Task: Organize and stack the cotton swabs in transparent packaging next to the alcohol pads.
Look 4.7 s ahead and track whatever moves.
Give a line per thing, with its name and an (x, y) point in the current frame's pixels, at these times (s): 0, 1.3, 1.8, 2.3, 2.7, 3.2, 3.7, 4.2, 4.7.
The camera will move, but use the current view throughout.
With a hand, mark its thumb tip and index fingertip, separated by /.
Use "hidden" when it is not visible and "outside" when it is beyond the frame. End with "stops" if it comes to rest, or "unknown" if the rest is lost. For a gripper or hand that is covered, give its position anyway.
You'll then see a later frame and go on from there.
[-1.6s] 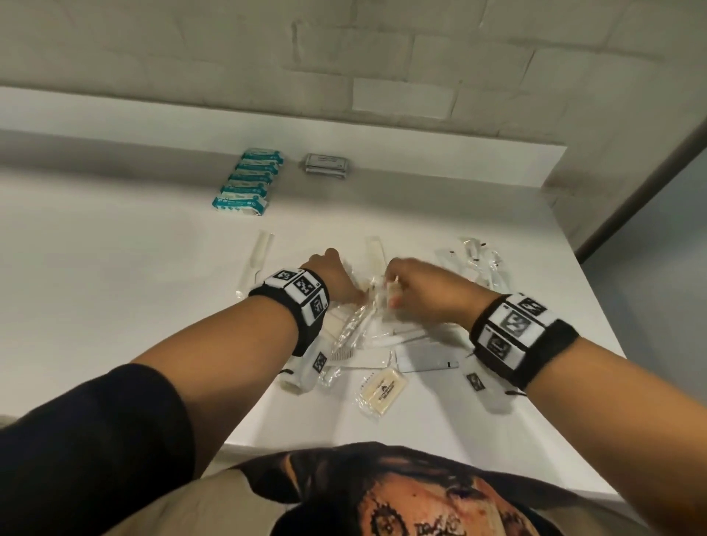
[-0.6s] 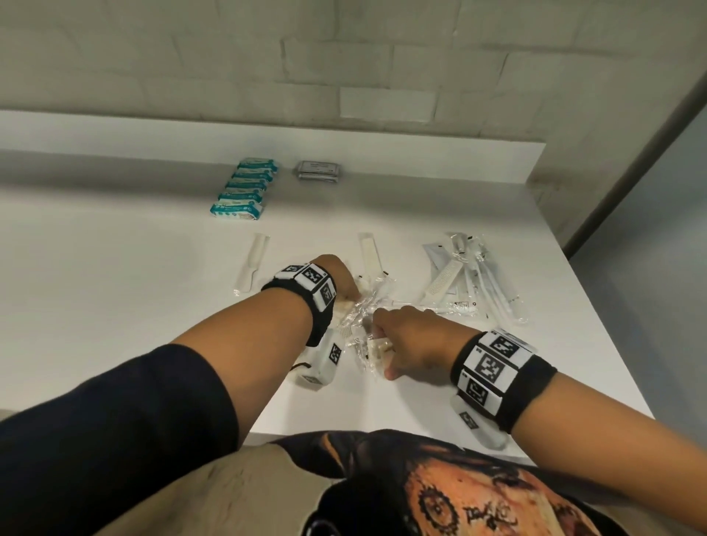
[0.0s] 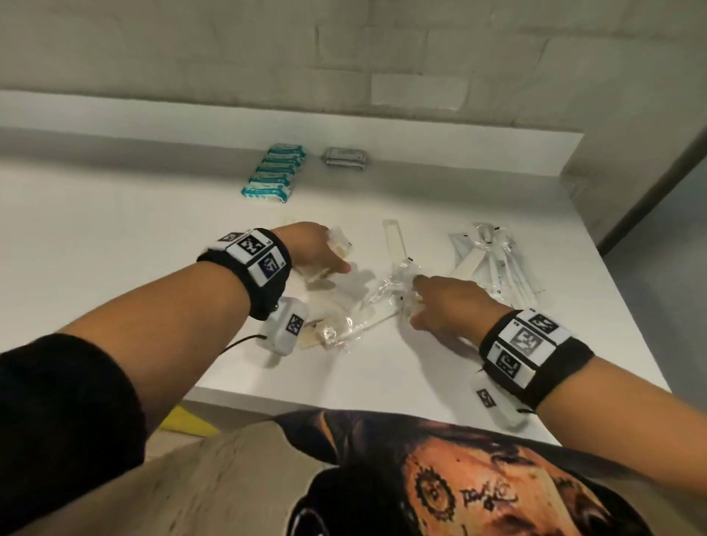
cotton swab packets in clear wrap: (410, 296) (380, 275) (314, 213) (283, 209) (296, 192) (272, 200) (258, 206) (264, 225) (282, 205)
left hand: (353, 269)/(332, 258) (325, 311)/(304, 301) (325, 210)/(333, 216) (291, 184)/(298, 191) (303, 202)/(301, 180) (287, 198)/(285, 192) (267, 203)/(271, 195) (265, 180)/(282, 196) (281, 206)/(281, 191)
right hand: (410, 320)/(414, 296) (385, 285)/(395, 268) (324, 197)/(338, 200) (326, 181)/(324, 183) (322, 184)/(322, 161) (332, 185)/(339, 192) (306, 201)/(307, 211) (297, 182)/(297, 183) (286, 196)/(287, 191)

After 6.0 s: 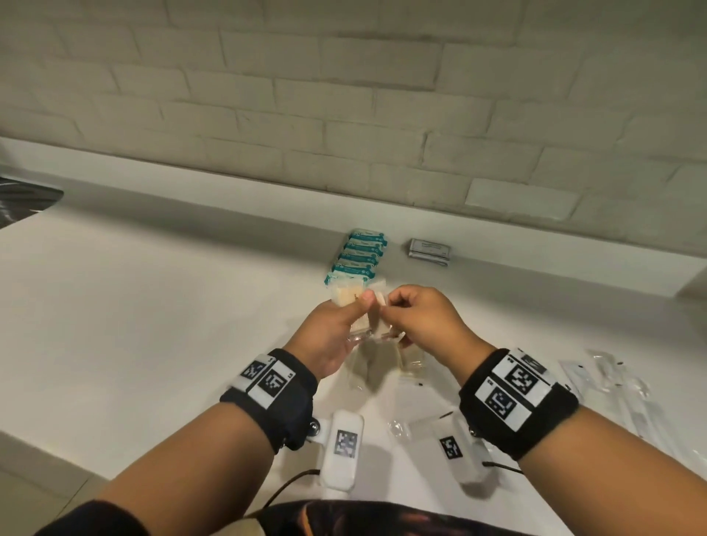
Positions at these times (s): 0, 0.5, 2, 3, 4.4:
cotton swab packets in clear wrap: (359, 304) (362, 304) (365, 303) (405, 350) (410, 351)
left hand: (371, 294)/(384, 300) (366, 308)/(366, 292) (368, 310)/(364, 297) (348, 318)/(356, 298) (395, 338)/(394, 339)
right hand: (377, 309)/(382, 314) (386, 308)/(388, 307) (381, 300)/(386, 296) (395, 301)/(401, 299) (406, 324)/(417, 321)

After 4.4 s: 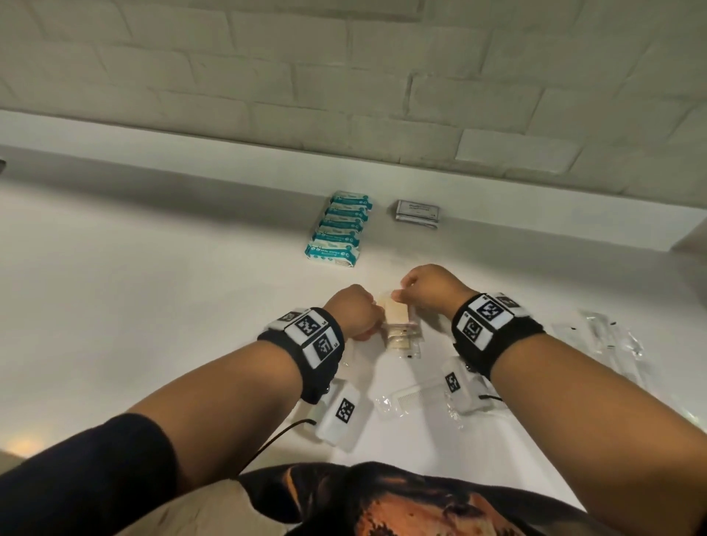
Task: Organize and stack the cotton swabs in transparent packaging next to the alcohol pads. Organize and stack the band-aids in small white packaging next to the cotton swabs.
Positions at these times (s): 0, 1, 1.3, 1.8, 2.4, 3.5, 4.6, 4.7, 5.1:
cotton swab packets in clear wrap: (398, 323) (395, 309) (405, 312) (408, 318) (407, 307) (402, 239) (407, 240) (402, 236) (402, 236)
white comb in clear wrapper: (409, 397) (409, 397) (409, 397) (409, 397) (409, 397) (409, 397) (409, 397) (409, 397) (476, 392)
left hand: (382, 310)/(380, 312) (387, 326)/(374, 281) (395, 330)/(391, 284) (418, 345)/(411, 297) (403, 313)/(393, 276) (397, 232)/(390, 232) (415, 223)/(394, 221) (428, 256)/(414, 254) (502, 413)/(499, 385)
right hand: (393, 295)/(405, 290) (410, 332)/(402, 305) (407, 340)/(414, 314) (409, 340)/(414, 304) (412, 318)/(421, 315) (409, 235)/(414, 238) (484, 275)/(476, 268) (515, 306)/(508, 296) (567, 382)/(542, 354)

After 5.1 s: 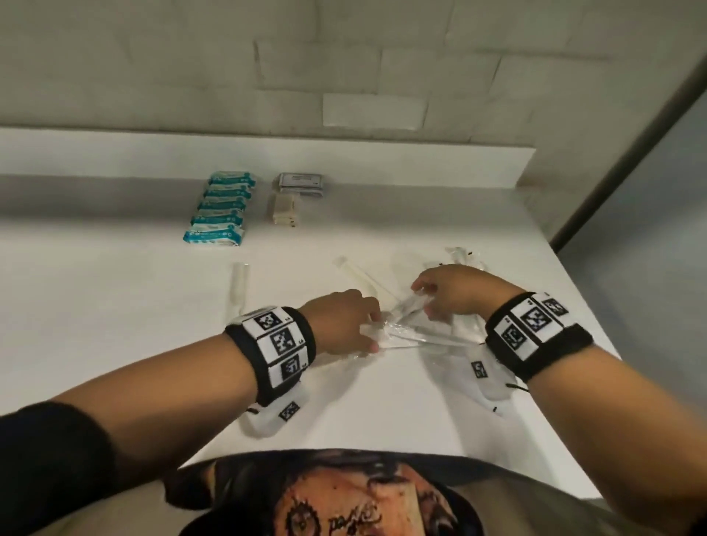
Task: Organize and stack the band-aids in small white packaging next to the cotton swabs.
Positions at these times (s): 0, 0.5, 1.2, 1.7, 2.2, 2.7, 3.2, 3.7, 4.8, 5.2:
white band-aid packets: hidden (482, 390) (489, 375) (494, 365) (502, 388) (486, 295) (477, 298) (467, 295) (320, 248) (281, 252)
long stick in crinkled clear wrapper: (431, 335) (433, 355) (459, 376) (484, 355) stops
white comb in clear wrapper: (370, 337) (371, 318) hidden hidden hidden hidden hidden hidden hidden hidden
left hand: (376, 346)/(376, 323) (365, 312)/(371, 299) (422, 269)/(420, 256) (429, 303)/(403, 269) (423, 304)/(402, 288) (437, 260)/(413, 254) (414, 283)/(423, 273) (426, 277)/(412, 281) (329, 247)/(340, 237) (291, 246)/(299, 239)
right hand: (431, 308)/(413, 290) (496, 367)/(467, 354) (480, 395)/(463, 359) (488, 361)/(487, 335) (488, 381)/(477, 354) (512, 303)/(477, 289) (502, 302)/(473, 286) (485, 308)/(473, 294) (330, 256)/(356, 243) (320, 248)/(337, 245)

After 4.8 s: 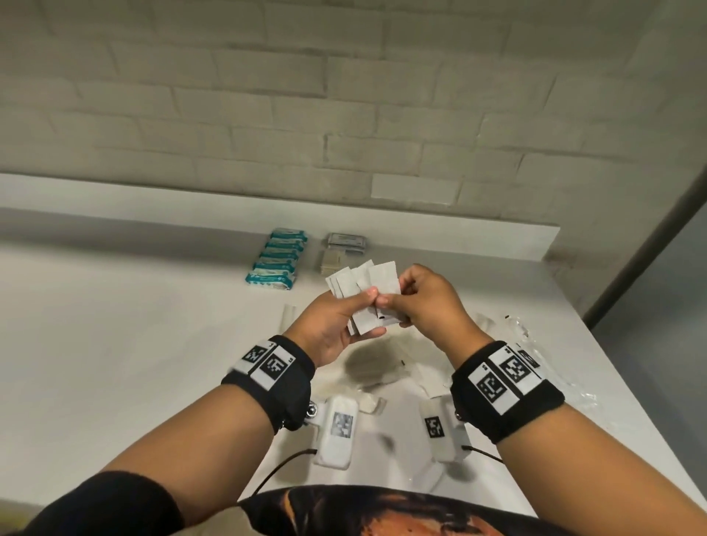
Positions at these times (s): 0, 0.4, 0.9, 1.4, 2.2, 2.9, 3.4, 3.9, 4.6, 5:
white band-aid packets: (367, 292) (331, 293) (304, 300) (290, 288) (301, 284) (316, 285) (319, 283) (358, 291) (305, 294) (293, 309)
left hand: (375, 291)/(383, 285) (342, 289)/(348, 284) (306, 281)/(324, 283) (309, 286)/(312, 280) (319, 288)/(323, 283) (323, 291)/(325, 284) (322, 285)/(331, 283) (316, 299)/(322, 296) (325, 281)/(340, 288) (320, 307)/(330, 303)
right hand: (374, 299)/(397, 291) (367, 292)/(382, 290) (308, 322)/(316, 282) (352, 263)/(330, 275) (341, 283)/(339, 275) (340, 292)/(337, 289) (341, 286)/(341, 279) (354, 285)/(356, 282) (297, 298)/(335, 249) (287, 345)/(285, 252)

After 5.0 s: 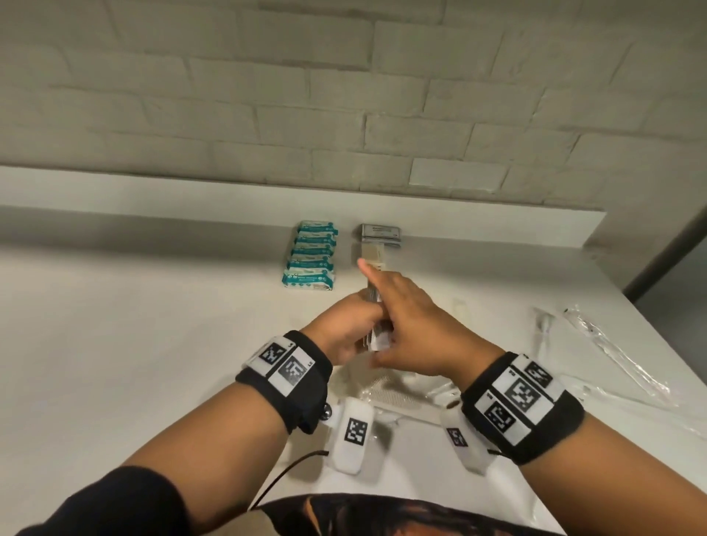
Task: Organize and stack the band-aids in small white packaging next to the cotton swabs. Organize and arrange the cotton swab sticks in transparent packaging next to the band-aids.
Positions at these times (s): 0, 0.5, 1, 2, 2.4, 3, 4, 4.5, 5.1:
white band-aid packets: (379, 323) (376, 306) (383, 291) (381, 293) (381, 289) (376, 290) stops
long stick in crinkled clear wrapper: (635, 404) (635, 404) (635, 404) (635, 404) (635, 404) (635, 404) (635, 404) (604, 394) (645, 361)
long white stick in clear wrapper: (541, 334) (541, 334) (541, 334) (541, 334) (541, 334) (541, 334) (541, 334) (541, 334) (559, 346)
long stick in clear wrapper with black mark: (619, 355) (619, 355) (619, 355) (619, 355) (619, 355) (619, 355) (619, 355) (619, 355) (608, 330)
white comb in clear wrapper: (392, 378) (392, 378) (392, 378) (392, 378) (392, 378) (392, 378) (442, 373) (481, 307) (425, 381)
white comb in clear wrapper: (398, 402) (398, 402) (398, 402) (398, 402) (398, 402) (404, 411) (487, 379) (487, 379) hidden
left hand: (396, 315)/(405, 310) (368, 270)/(377, 279) (380, 265)/(372, 254) (373, 298)/(364, 287) (370, 290)/(370, 274) (366, 363)/(383, 350) (440, 388)/(427, 376) (483, 323)/(476, 326) (565, 373)/(553, 380)
right hand: (368, 362)/(361, 256) (374, 319)/(380, 298) (387, 295)/(387, 295) (386, 305)/(384, 283) (403, 303)/(407, 274) (425, 401)/(412, 382) (604, 441)/(559, 382) (626, 416)/(616, 389) (628, 371)/(638, 360)

